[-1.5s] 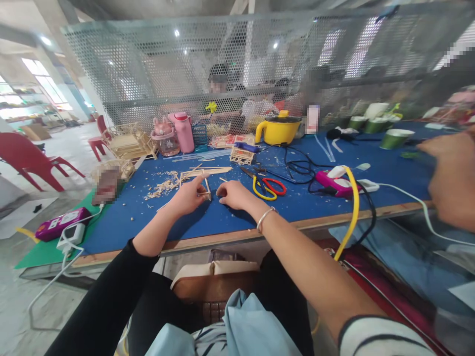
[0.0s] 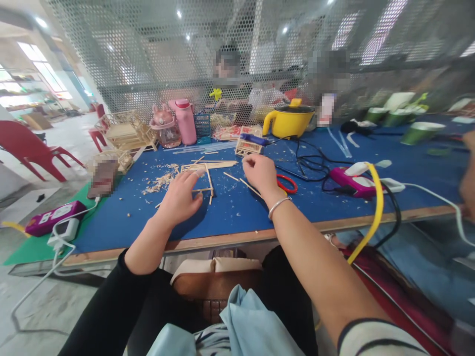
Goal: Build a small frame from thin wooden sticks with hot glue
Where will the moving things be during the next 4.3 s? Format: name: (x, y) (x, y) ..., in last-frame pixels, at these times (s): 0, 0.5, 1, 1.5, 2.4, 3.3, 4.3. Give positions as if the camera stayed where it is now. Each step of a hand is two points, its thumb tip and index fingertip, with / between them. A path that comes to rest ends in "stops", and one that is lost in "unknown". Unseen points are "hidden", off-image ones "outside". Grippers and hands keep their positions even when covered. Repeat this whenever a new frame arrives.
short thin wooden stick: (231, 177) (223, 192) (215, 208) (208, 199) (206, 191) (203, 189) (211, 186)
left hand: (202, 194)/(207, 172) (211, 231)/(215, 217) (203, 216)/(205, 203) (205, 209)/(211, 216) (198, 206)/(202, 199) (203, 197)/(204, 164) (212, 191)/(214, 184)
right hand: (246, 163)/(242, 164) (241, 163)/(237, 160) (225, 201)/(223, 203) (232, 186)/(228, 184) (210, 185)/(214, 188) (207, 187)/(211, 187) (216, 186)/(214, 180)

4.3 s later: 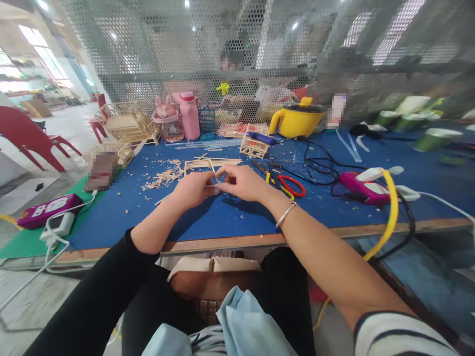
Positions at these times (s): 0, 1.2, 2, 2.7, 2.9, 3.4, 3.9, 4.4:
short thin wooden stick: (215, 185) (213, 186) (214, 185) (218, 183) (224, 185) (229, 205) (230, 198) (234, 203)
left hand: (216, 190)/(217, 182) (215, 191)/(213, 187) (215, 189)/(218, 180) (213, 184)/(216, 163) (221, 189)/(225, 179) (230, 207)/(234, 197) (227, 206)/(233, 212) (230, 209)/(236, 214)
right hand: (220, 185)/(218, 179) (218, 182)/(216, 184) (231, 176)/(219, 175) (220, 180)/(221, 181) (224, 185)/(225, 185) (230, 201)/(232, 205) (286, 168)/(293, 163) (298, 163)/(297, 160)

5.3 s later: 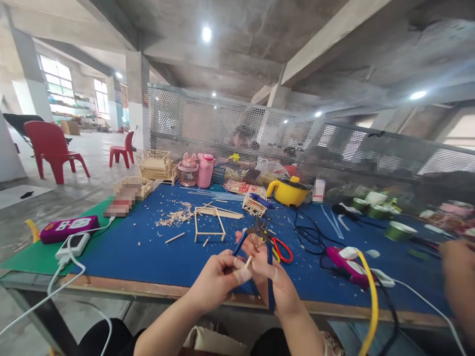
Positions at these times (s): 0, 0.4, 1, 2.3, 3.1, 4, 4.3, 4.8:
blue-handled cutting pliers: (257, 245) (263, 242) (254, 260) (253, 226) (263, 230) stops
short thin wooden stick: (248, 262) (229, 238) (239, 248) hidden (223, 251) (225, 233) (222, 234) hidden
left hand: (252, 270)/(248, 280) (234, 244)/(234, 252) (243, 258)/(238, 256) (233, 251)/(227, 271) (234, 256)/(221, 231) (221, 238)/(227, 212) (220, 238)/(225, 212) (220, 240)/(230, 213)
right hand: (250, 261)/(245, 241) (265, 266)/(251, 235) (267, 280)/(246, 252) (248, 233)/(261, 229) (226, 247)/(225, 248) (228, 234)/(223, 224) (228, 241)/(223, 238) (227, 242)/(222, 240)

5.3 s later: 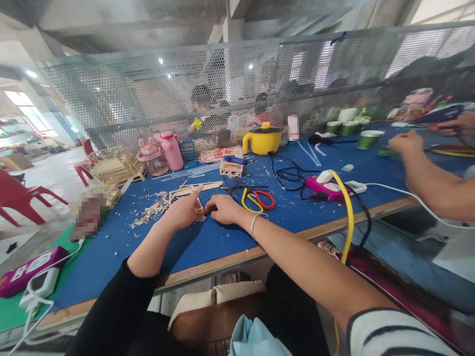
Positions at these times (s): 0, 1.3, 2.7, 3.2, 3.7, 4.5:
right hand: (215, 214)/(205, 213) (207, 204)/(202, 203) (205, 212)/(202, 211) (205, 213)/(199, 203) (210, 217)/(199, 203) (206, 214)/(200, 201)

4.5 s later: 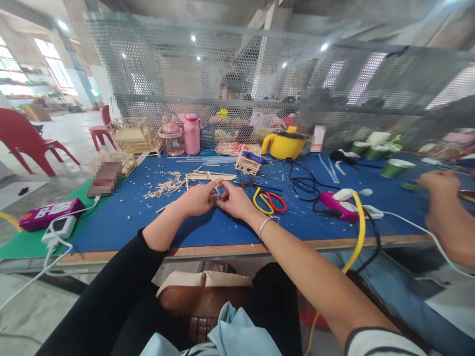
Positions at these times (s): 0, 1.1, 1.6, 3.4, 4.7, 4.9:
blue-handled cutting pliers: (261, 187) (261, 187) (261, 187) (249, 182) (245, 207) (246, 208)
scissors with yellow and red handles: (267, 200) (264, 198) (279, 184) (300, 211) stops
short thin wooden stick: (216, 195) (221, 210) (221, 211) (231, 198) (225, 197) (225, 198)
left hand: (210, 201)/(221, 179) (221, 212)/(227, 208) (219, 214)/(225, 225) (230, 199)/(232, 209) (225, 198)/(231, 210) (225, 198)/(230, 210)
right hand: (218, 202)/(215, 189) (262, 203)/(265, 193) (276, 188)/(272, 179) (235, 204)/(239, 192) (256, 225)/(239, 199) (257, 225)/(238, 202)

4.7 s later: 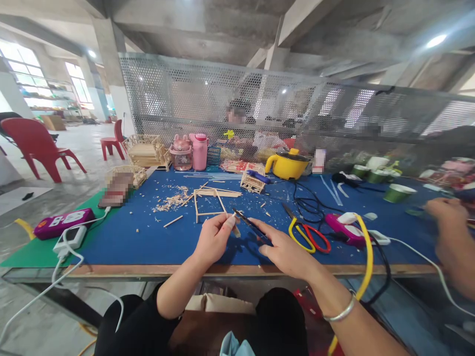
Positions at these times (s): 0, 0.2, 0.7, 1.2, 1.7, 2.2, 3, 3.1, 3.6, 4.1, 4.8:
blue-handled cutting pliers: (252, 226) (253, 228) (250, 224) (251, 225) (251, 225) (251, 226) (250, 231) (250, 231) (258, 206) (264, 205) (264, 205)
short thin wooden stick: (233, 216) (234, 217) (233, 219) (235, 220) (235, 220) (235, 221) hidden hidden hidden (224, 220) (219, 211)
left hand: (233, 217)/(238, 229) (234, 217)/(238, 229) (236, 220)/(233, 237) (238, 221)/(234, 239) (238, 222)/(234, 240) (239, 223)/(234, 240) (239, 221)/(234, 244) (241, 223)/(231, 246) (240, 222)/(230, 243) (229, 223)/(228, 236) (218, 221)/(224, 190)
right hand: (262, 246)/(245, 218) (263, 246)/(244, 221) (268, 246)/(250, 219) (268, 247)/(249, 219) (271, 249)/(249, 218) (270, 250)/(249, 219) (264, 246)/(249, 230) (265, 243)/(251, 228) (262, 217)/(256, 215) (231, 219)/(227, 217) (220, 214)/(221, 214)

